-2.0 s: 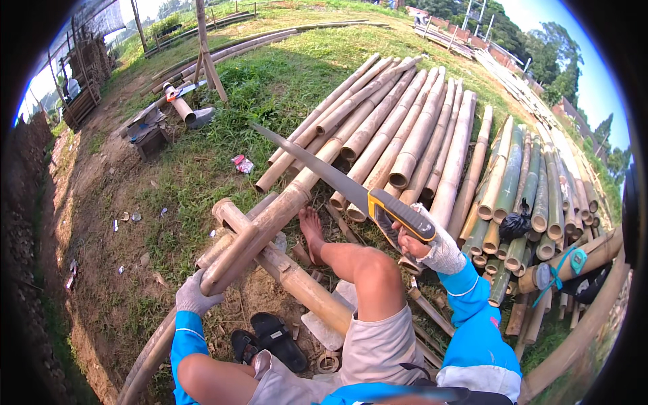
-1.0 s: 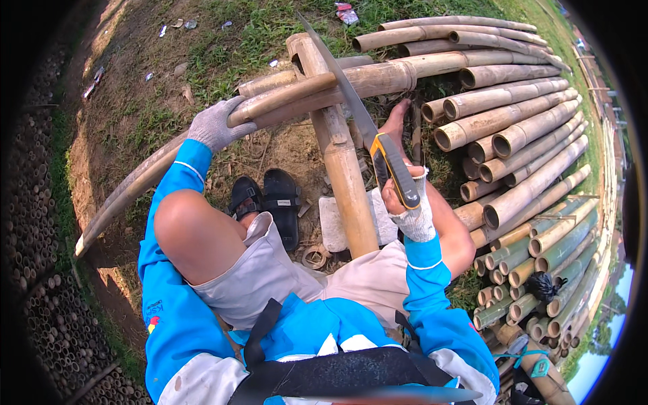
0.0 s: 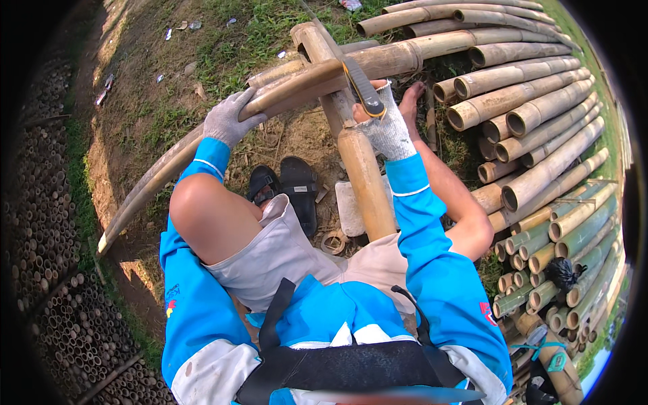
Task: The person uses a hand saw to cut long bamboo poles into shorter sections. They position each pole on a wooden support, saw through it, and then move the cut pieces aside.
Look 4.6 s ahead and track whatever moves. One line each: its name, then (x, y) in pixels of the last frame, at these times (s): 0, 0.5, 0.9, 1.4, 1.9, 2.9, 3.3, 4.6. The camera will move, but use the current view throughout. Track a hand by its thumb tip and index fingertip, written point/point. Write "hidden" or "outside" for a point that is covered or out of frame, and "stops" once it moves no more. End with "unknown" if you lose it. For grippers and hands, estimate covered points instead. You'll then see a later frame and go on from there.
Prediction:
hand saw with yellow and black handle: (350, 69) (357, 61) (355, 56) (316, 69) (313, 66) (343, 170) (345, 173) (348, 209)
long bamboo pole: (197, 144) (189, 147) (179, 156) (181, 156) (209, 133) (195, 145) stops
thin split bamboo strip: (213, 124) (183, 213) (271, 170) stops
left hand: (263, 118)/(253, 91) (257, 183)/(249, 157) (242, 132)/(242, 94) (221, 148)/(216, 114) (211, 150)/(211, 113) (299, 112)/(290, 76) (292, 106)/(288, 74) (294, 111)/(289, 79)
right hand: (357, 119)/(367, 96) (369, 96)/(378, 89) (372, 99)/(380, 86) (321, 114)/(331, 93) (317, 103)/(328, 83) (349, 220)/(359, 195) (349, 225)/(361, 199) (352, 258)/(366, 237)

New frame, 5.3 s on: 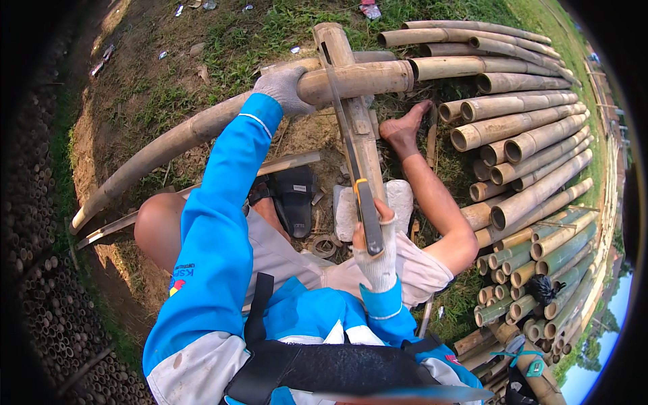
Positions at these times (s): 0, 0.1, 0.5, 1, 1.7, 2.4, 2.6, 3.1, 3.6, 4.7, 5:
hand saw with yellow and black handle: (355, 170) (331, 70) (358, 212) (356, 181) (360, 211) (355, 175) (331, 73) (337, 105) (356, 174) (358, 221) (331, 81)
right hand: (352, 216)/(368, 191) (329, 116)/(341, 92) (356, 258)/(374, 237) (354, 231)/(369, 211) (358, 255)/(374, 232) (355, 220)/(370, 192) (333, 135)/(345, 106) (340, 162)/(354, 131) (355, 216)/(371, 191) (354, 274)/(372, 254) (328, 144)/(345, 114)

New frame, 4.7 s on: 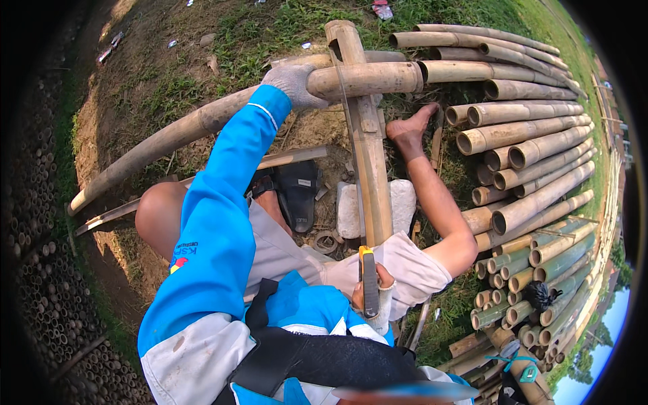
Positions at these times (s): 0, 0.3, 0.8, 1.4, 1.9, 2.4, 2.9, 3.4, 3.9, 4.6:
hand saw with yellow and black handle: (361, 218) (343, 78) (348, 104) (347, 95) (364, 188) (364, 220) (358, 168) (346, 100) (345, 88) (336, 113)
right hand: (356, 271)/(375, 251) (336, 140)/(355, 111) (346, 159)/(363, 129) (349, 150)/(363, 127) (359, 235)/(377, 213) (359, 272)/(373, 252) (356, 215)/(372, 191) (347, 163)/(361, 137) (344, 143)/(357, 116) (332, 165)/(348, 134)

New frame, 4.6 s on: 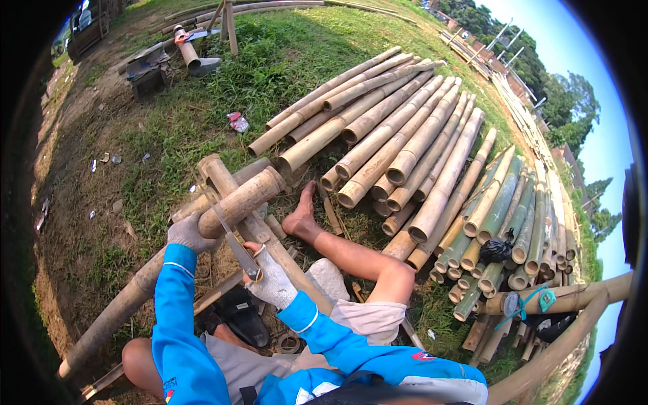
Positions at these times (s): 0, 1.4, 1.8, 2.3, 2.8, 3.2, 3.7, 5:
hand saw with yellow and black handle: (232, 241) (289, 297) (237, 223) (240, 226) (230, 230) (279, 285) (298, 310) (248, 245)
right hand: (250, 282)/(249, 253) (308, 335)/(310, 311) (258, 260)/(259, 238) (259, 262)/(259, 240) (252, 265)/(251, 237) (302, 319)/(299, 293) (326, 350)/(324, 326) (269, 284)/(271, 253)

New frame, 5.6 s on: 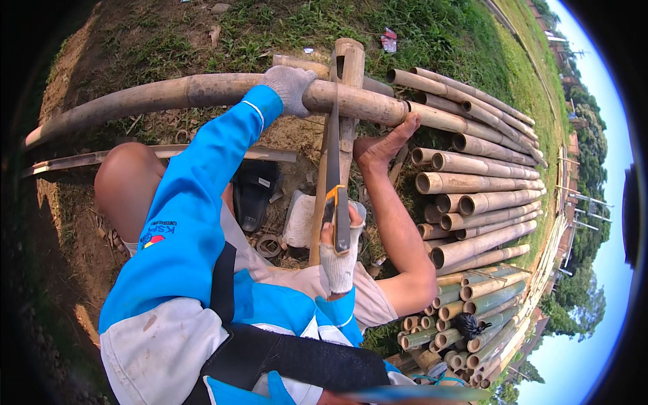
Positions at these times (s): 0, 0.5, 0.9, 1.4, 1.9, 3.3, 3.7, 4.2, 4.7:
hand saw with yellow and black handle: (333, 172) (329, 233) (334, 134) (336, 112) (335, 120) (326, 121) (322, 153) (321, 212) (321, 211)
left hand: (304, 110)/(308, 79) (303, 113)/(310, 82) (305, 112)/(309, 84) (306, 111)/(308, 85) (305, 112)/(310, 81) (310, 113)/(325, 80) (304, 109)/(313, 75) (308, 111)/(327, 82) (304, 113)/(311, 77)
right hand: (323, 219)/(342, 198) (315, 276)/(333, 260) (321, 188)/(338, 168) (324, 151)/(339, 134) (325, 171)/(341, 152) (308, 168)/(327, 147) (305, 205)/(325, 183) (309, 249)/(327, 229) (306, 257)/(327, 232)

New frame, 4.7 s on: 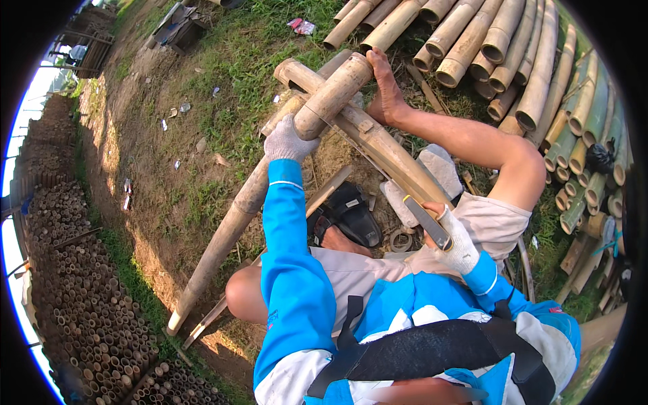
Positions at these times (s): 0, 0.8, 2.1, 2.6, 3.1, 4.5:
hand saw with yellow and black handle: (397, 187) (326, 124) (316, 112) (358, 138) (366, 127) (370, 129)
left hand: (319, 139)/(293, 116) (318, 137)/(294, 118) (326, 137)/(301, 114) (328, 137)/(302, 113) (331, 117)/(302, 93) (324, 108)/(296, 91)
right hand: (420, 230)/(416, 197) (342, 156)/(341, 131) (341, 146)/(335, 122) (381, 170)/(377, 149) (387, 157)/(385, 135) (393, 163)/(391, 138)

